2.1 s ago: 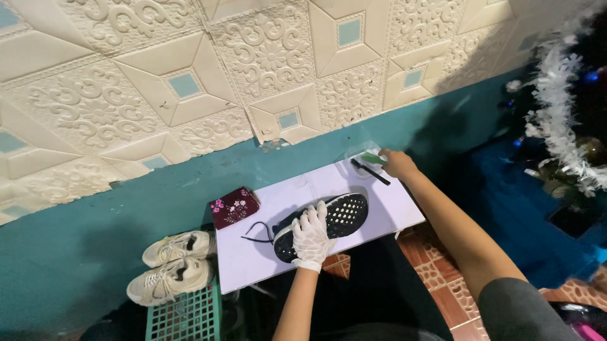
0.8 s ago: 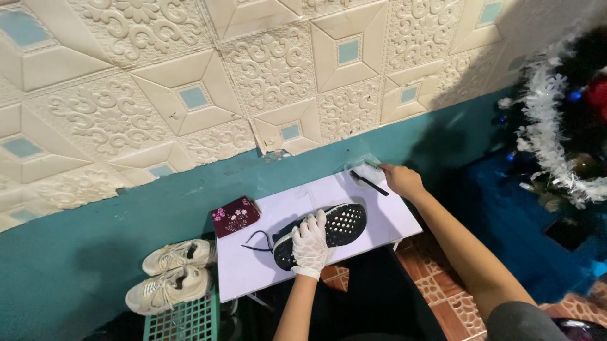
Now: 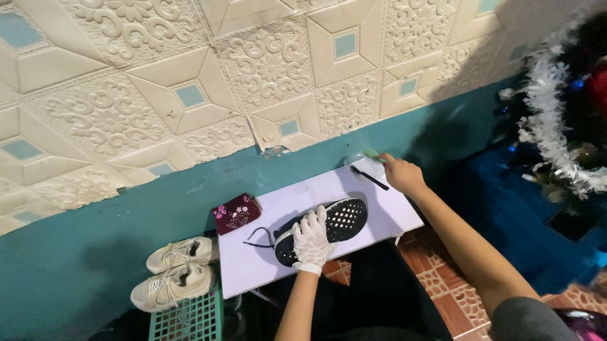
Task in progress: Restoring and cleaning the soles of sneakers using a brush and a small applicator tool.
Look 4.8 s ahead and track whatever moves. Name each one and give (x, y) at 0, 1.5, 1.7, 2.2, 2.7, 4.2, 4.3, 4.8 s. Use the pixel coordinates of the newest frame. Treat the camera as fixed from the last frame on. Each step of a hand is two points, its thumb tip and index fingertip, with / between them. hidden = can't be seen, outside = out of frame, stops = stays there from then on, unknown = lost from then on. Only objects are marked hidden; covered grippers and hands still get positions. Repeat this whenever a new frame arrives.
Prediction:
green scrub brush: (376, 156) (385, 165) (389, 187) (365, 223) (320, 267) (313, 237) (303, 252) (321, 242)
left hand: (324, 228)/(321, 206) (303, 267)/(270, 236) (306, 264)/(270, 234) (302, 246)/(278, 228) (300, 237)/(294, 234) (303, 237)/(291, 229) (302, 234)/(289, 227) (296, 246)/(289, 235)
right hand: (387, 166)/(380, 159) (395, 177)/(391, 173) (400, 203)/(390, 199) (381, 237)/(370, 234) (336, 276)/(329, 264) (329, 254)/(321, 235) (323, 264)/(310, 247) (339, 257)/(331, 238)

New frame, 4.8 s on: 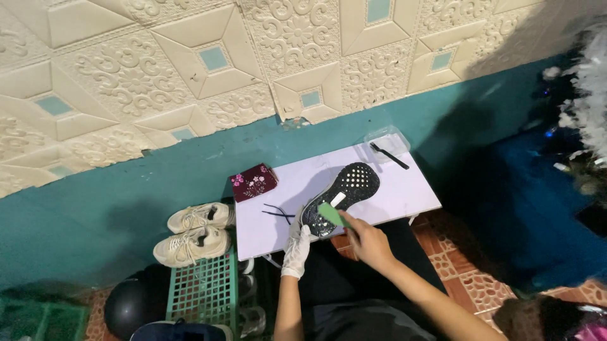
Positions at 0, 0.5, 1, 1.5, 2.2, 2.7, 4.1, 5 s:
navy sneaker with white midsole: (339, 199) (339, 197) (341, 201) (342, 208) stops
green scrub brush: (333, 216) (340, 219) (347, 218) (351, 219) (338, 219) (358, 198) (384, 188) (374, 215)
left hand: (308, 218)/(301, 207) (306, 221)/(301, 205) (323, 225)/(305, 208) (316, 227)/(308, 209) (317, 232)/(307, 211) (318, 232)/(308, 210) (318, 230)/(306, 210) (312, 223)/(305, 208)
right hand: (349, 232)/(343, 213) (355, 238)/(348, 215) (357, 238)/(355, 215) (360, 238)/(358, 217) (355, 232)/(347, 212) (366, 216)/(366, 193) (392, 202)/(388, 186) (376, 235)/(382, 214)

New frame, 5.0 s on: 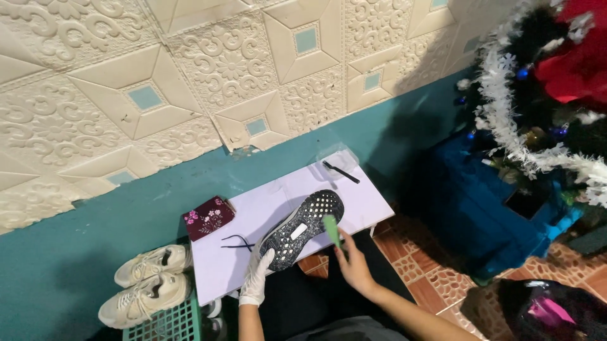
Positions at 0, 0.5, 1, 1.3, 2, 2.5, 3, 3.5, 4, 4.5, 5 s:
navy sneaker with white midsole: (300, 229) (300, 230) (302, 230) (302, 229) (284, 224) (289, 225) (293, 224) (295, 225) (297, 223) (302, 223) (304, 226)
green scrub brush: (332, 230) (317, 238) (312, 238) (311, 240) (336, 159) (337, 134) (338, 135) (322, 181) (289, 255) (295, 233) (300, 221)
left hand: (270, 249)/(263, 235) (272, 250)/(268, 234) (274, 250)/(264, 235) (274, 251)/(264, 235) (283, 264)/(251, 236) (294, 264)/(262, 239) (300, 262)/(263, 239) (304, 265)/(258, 235) (305, 262)/(260, 235) (308, 266)/(268, 236) (311, 268)/(274, 238)
right hand: (336, 250)/(339, 228) (328, 255)/(323, 231) (330, 254)/(321, 231) (329, 254)/(319, 234) (353, 162)/(350, 160) (350, 139)/(353, 128) (354, 147)/(352, 134) (342, 191)/(337, 186) (320, 258)/(303, 243) (319, 241)/(308, 225) (320, 230)/(311, 215)

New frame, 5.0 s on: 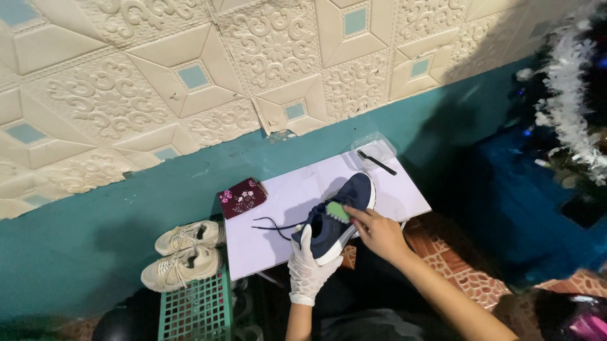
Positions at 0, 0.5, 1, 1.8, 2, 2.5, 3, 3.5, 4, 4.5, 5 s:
navy sneaker with white midsole: (338, 216) (336, 218) (335, 215) (333, 213) (331, 213) (331, 214) (331, 215) (339, 217) (341, 218) (328, 200) (326, 206)
green scrub brush: (340, 212) (357, 210) (358, 241) (365, 227) (399, 167) (386, 151) stops
small black brush: (377, 162) (377, 162) (377, 162) (377, 162) (377, 162) (377, 162) (374, 151) (387, 138) (385, 164) (381, 167) (384, 177)
left hand: (341, 260)/(307, 225) (340, 259)/(304, 224) (339, 257)/(301, 222) (334, 252)/(293, 219) (332, 251)/(291, 219) (333, 254)/(290, 222) (334, 256)/(291, 221) (340, 258)/(302, 224) (342, 258)/(308, 228) (346, 247)/(328, 222) (308, 243)/(304, 225)
right hand: (354, 222)/(346, 206) (368, 221)/(361, 204) (371, 253)/(360, 233) (371, 242)/(364, 219) (397, 183)/(398, 165) (391, 155)/(388, 151) (392, 163)/(381, 148) (406, 160)/(399, 142) (401, 175)/(393, 164) (400, 186)/(395, 172) (404, 194)/(395, 184)

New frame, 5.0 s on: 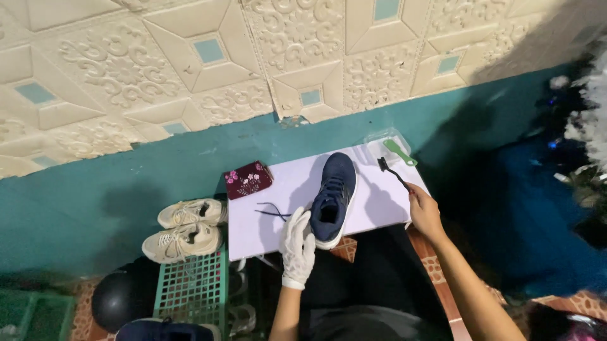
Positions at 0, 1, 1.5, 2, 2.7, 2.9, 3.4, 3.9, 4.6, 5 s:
small black brush: (395, 174) (378, 221) (354, 241) (351, 240) (363, 255) (363, 247) (355, 246) (374, 241) (387, 223) (387, 209)
left hand: (310, 233)/(308, 214) (340, 217)/(333, 220) (328, 220)/(333, 200) (326, 208)/(339, 205) (329, 212)/(340, 211) (330, 208)/(340, 210) (326, 221)/(339, 205) (333, 220)/(347, 215) (335, 224)/(342, 210) (321, 219)/(311, 199)
right hand: (413, 193)/(405, 183) (393, 239)/(384, 242) (369, 255)/(373, 264) (364, 252)/(370, 262) (375, 262)/(374, 278) (379, 257)/(378, 272) (373, 251)/(373, 250) (389, 242)/(393, 240) (401, 228)/(404, 226) (401, 226)/(399, 221)

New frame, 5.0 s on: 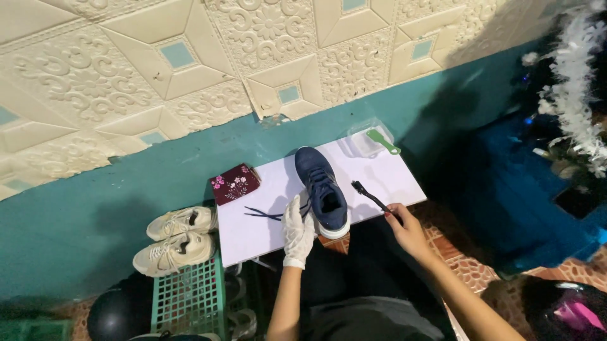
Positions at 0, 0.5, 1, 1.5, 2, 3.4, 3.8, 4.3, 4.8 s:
navy sneaker with white midsole: (322, 190) (320, 186) (320, 178) stops
small black brush: (372, 198) (313, 220) (307, 233) (322, 237) (344, 238) (305, 243) (301, 244) (297, 246) (304, 277)
left hand: (309, 214)/(297, 196) (279, 237)/(280, 234) (266, 268)/(282, 264) (274, 263)/(276, 258) (317, 250)/(306, 252) (292, 267)/(308, 257) (295, 277)/(314, 273) (293, 280)/(311, 284) (278, 287)/(294, 300)
right hand: (388, 214)/(386, 209) (325, 236)/(315, 222) (330, 239)/(323, 238) (343, 246)/(339, 253) (366, 249)/(360, 253) (311, 269)/(295, 257) (309, 269)/(293, 256) (311, 266)/(298, 251) (327, 279)/(320, 276)

